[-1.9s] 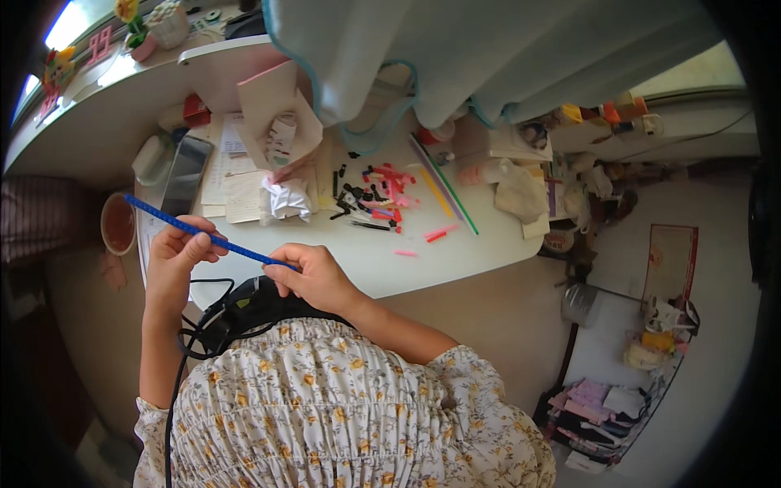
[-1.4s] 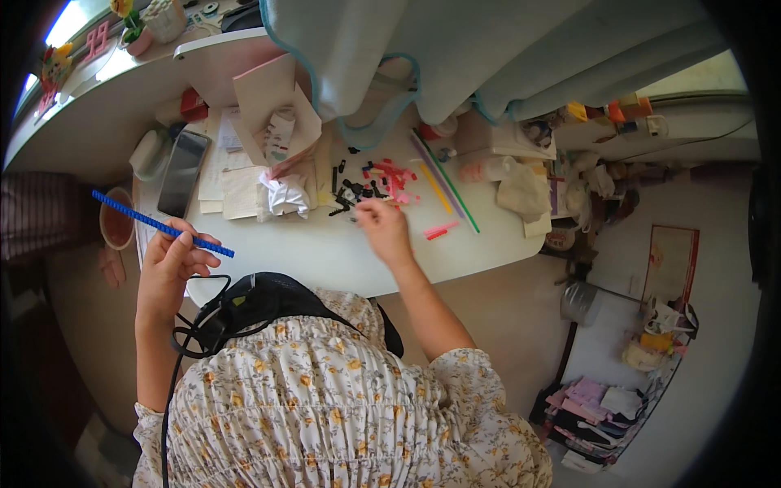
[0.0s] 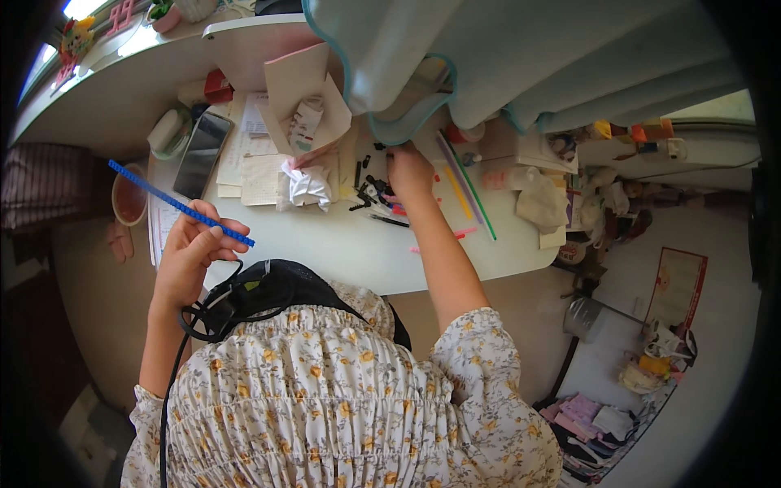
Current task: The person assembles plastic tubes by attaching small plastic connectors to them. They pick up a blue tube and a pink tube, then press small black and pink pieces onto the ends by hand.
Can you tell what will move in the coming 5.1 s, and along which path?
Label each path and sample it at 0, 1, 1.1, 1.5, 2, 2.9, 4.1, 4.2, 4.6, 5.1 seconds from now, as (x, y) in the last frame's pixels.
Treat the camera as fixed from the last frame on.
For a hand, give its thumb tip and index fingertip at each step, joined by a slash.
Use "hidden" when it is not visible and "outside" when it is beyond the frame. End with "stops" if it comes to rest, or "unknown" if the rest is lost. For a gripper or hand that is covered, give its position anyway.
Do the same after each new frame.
long blue ribbed tube: (181, 207) (170, 215) (171, 216) (171, 215) (171, 217) (168, 220) (187, 210) (189, 209) (196, 218) (195, 224)
left hand: (217, 227)/(215, 216) (202, 230)/(202, 220) (202, 231)/(202, 222) (205, 230)/(203, 221) (206, 235)/(204, 226) (204, 236)/(202, 226) (231, 234)/(236, 226) (198, 215)/(209, 211) (138, 199)/(148, 196) (182, 220)/(192, 213)
right hand: (393, 157)/(393, 150) (408, 200)/(407, 195) (398, 202)/(398, 196) (401, 205)/(400, 199) (390, 198)/(392, 195) (396, 192)/(398, 190) (273, 244)/(273, 241) (278, 244)/(277, 241) (289, 244)/(287, 243) (286, 244)/(284, 243)

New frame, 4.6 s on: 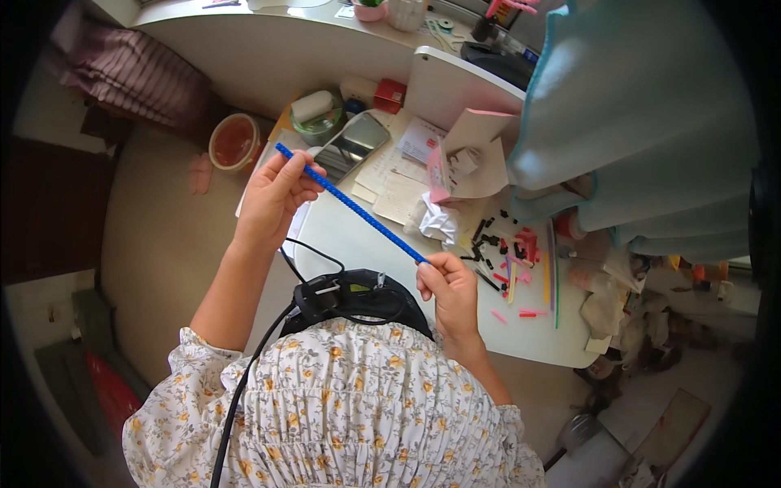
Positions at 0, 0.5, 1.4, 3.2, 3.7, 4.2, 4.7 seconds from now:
long blue ribbed tube: (350, 205) (348, 210) (347, 217) (265, 166) (288, 162) (301, 156) (283, 151)
left hand: (297, 158)/(307, 160) (337, 201)/(346, 199) (355, 224)/(357, 216) (269, 189)/(285, 194) (253, 130)/(269, 133) (256, 118)/(267, 117) (312, 194)/(320, 184)
right hand: (423, 266)/(419, 264) (423, 265)/(418, 264) (423, 271)/(420, 266) (325, 241)/(328, 235) (356, 236)/(357, 230) (371, 232)/(372, 226) (345, 217)/(347, 212)

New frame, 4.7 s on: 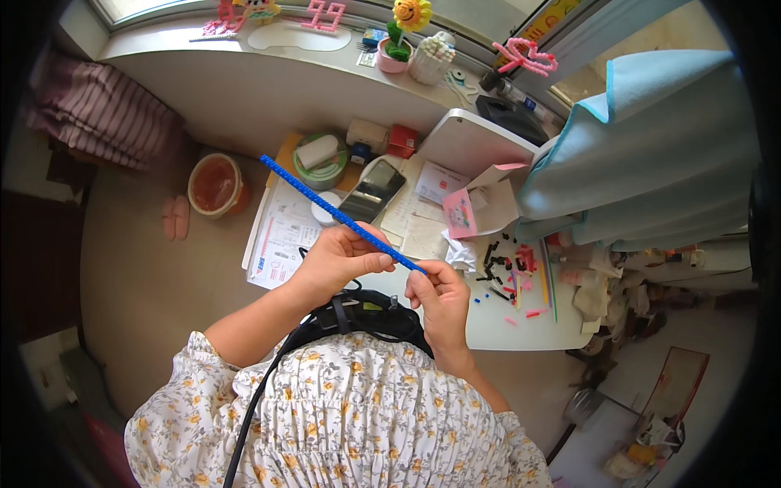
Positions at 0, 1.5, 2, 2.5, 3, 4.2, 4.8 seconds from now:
small blue connector: hidden (413, 277) (414, 277) (410, 278) (414, 277) (406, 276) (406, 294)
left hand: (389, 259)/(389, 248) (393, 273)/(382, 256) (397, 270)/(383, 256) (397, 272)/(384, 251) (397, 270)/(387, 252) (400, 270)/(389, 256) (400, 291)/(387, 272)
right hand: (414, 273)/(411, 267) (414, 285)/(415, 276) (412, 286)/(417, 276) (413, 284)/(414, 271) (419, 282)/(418, 269) (410, 281)/(411, 274) (412, 299)/(411, 290)

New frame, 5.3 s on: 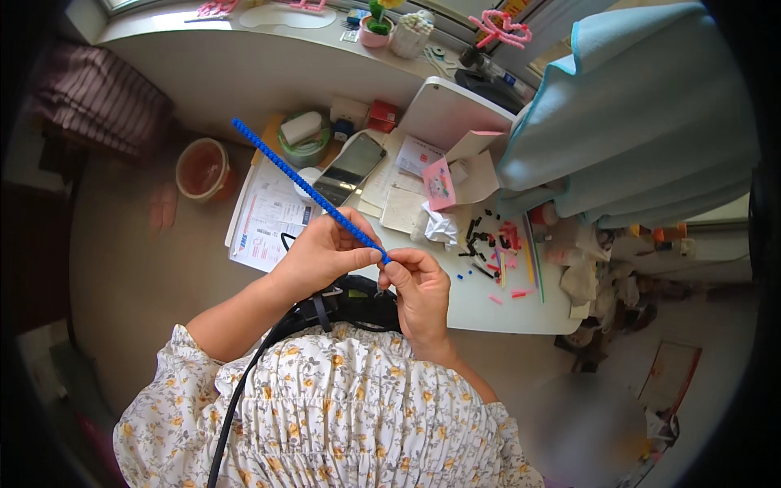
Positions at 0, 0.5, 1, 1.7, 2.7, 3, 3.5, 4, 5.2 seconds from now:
long blue ribbed tube: (307, 188) (305, 209) (300, 206) (294, 207) (300, 219) (304, 219) (304, 217) (312, 217) (311, 209)
left hand: (379, 256)/(367, 239) (385, 260)/(370, 243) (384, 263)/(368, 241) (383, 264)/(366, 243) (386, 271)/(369, 250) (390, 270)/(373, 247) (389, 271)/(375, 249) (386, 257)/(377, 244) (353, 248)/(340, 227)
right hand: (391, 266)/(390, 254) (396, 265)/(393, 257) (393, 264)/(391, 255) (392, 265)/(393, 256) (397, 274)/(397, 264) (398, 271)/(397, 262) (397, 271)/(394, 263) (398, 265)/(397, 255) (454, 256)/(452, 248)

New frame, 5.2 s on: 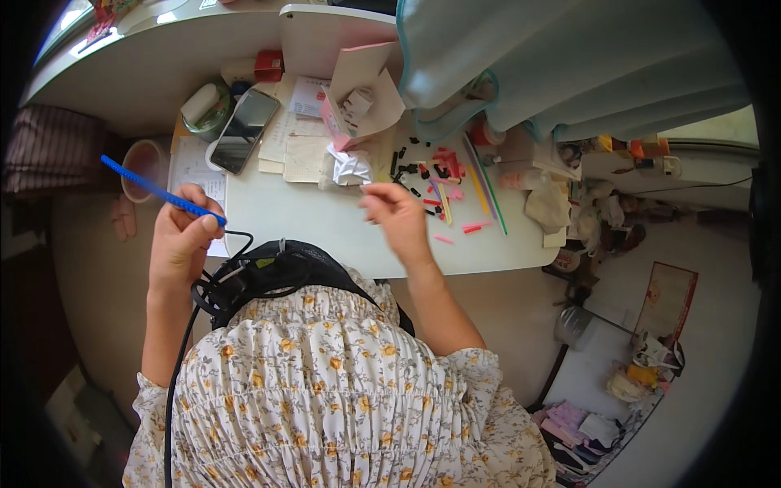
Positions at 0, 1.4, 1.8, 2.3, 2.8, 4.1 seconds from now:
small blue connector: hidden (302, 206) (268, 211) (263, 220) stops
left hand: (212, 222)/(202, 201) (249, 223)/(233, 202) (234, 221)/(228, 209) (249, 229)/(233, 208) (242, 223)/(233, 207) (235, 221)/(228, 206)
right hand: (367, 200)/(363, 191) (297, 214)/(299, 200) (266, 222)/(262, 208) (262, 230)/(259, 220) (267, 231)/(264, 219) (269, 225)/(262, 214)

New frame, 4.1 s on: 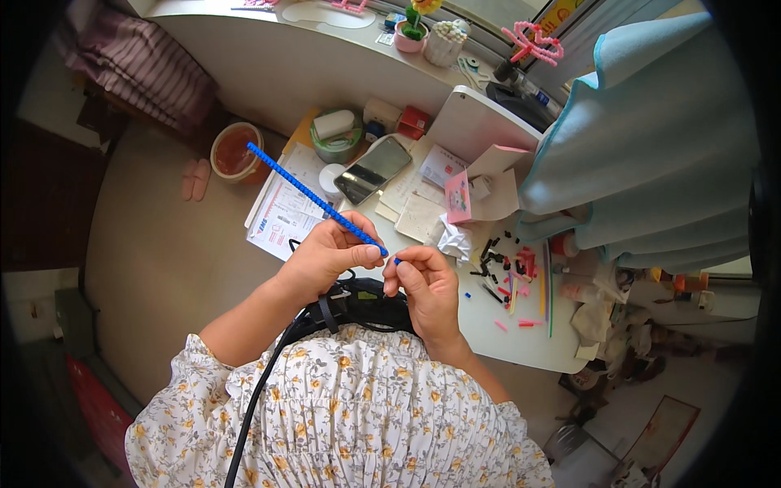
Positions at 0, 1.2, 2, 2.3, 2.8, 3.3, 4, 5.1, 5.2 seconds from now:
long blue ribbed tube: (316, 200) (317, 206) (315, 202) (320, 204) (319, 204) (314, 202) (304, 215) (292, 214) (291, 215)
left hand: (376, 251)/(370, 236) (381, 260)/(373, 241) (382, 261)/(374, 241) (383, 261)/(377, 240) (383, 261)/(376, 243) (385, 267)/(376, 245) (384, 271)/(381, 252) stops

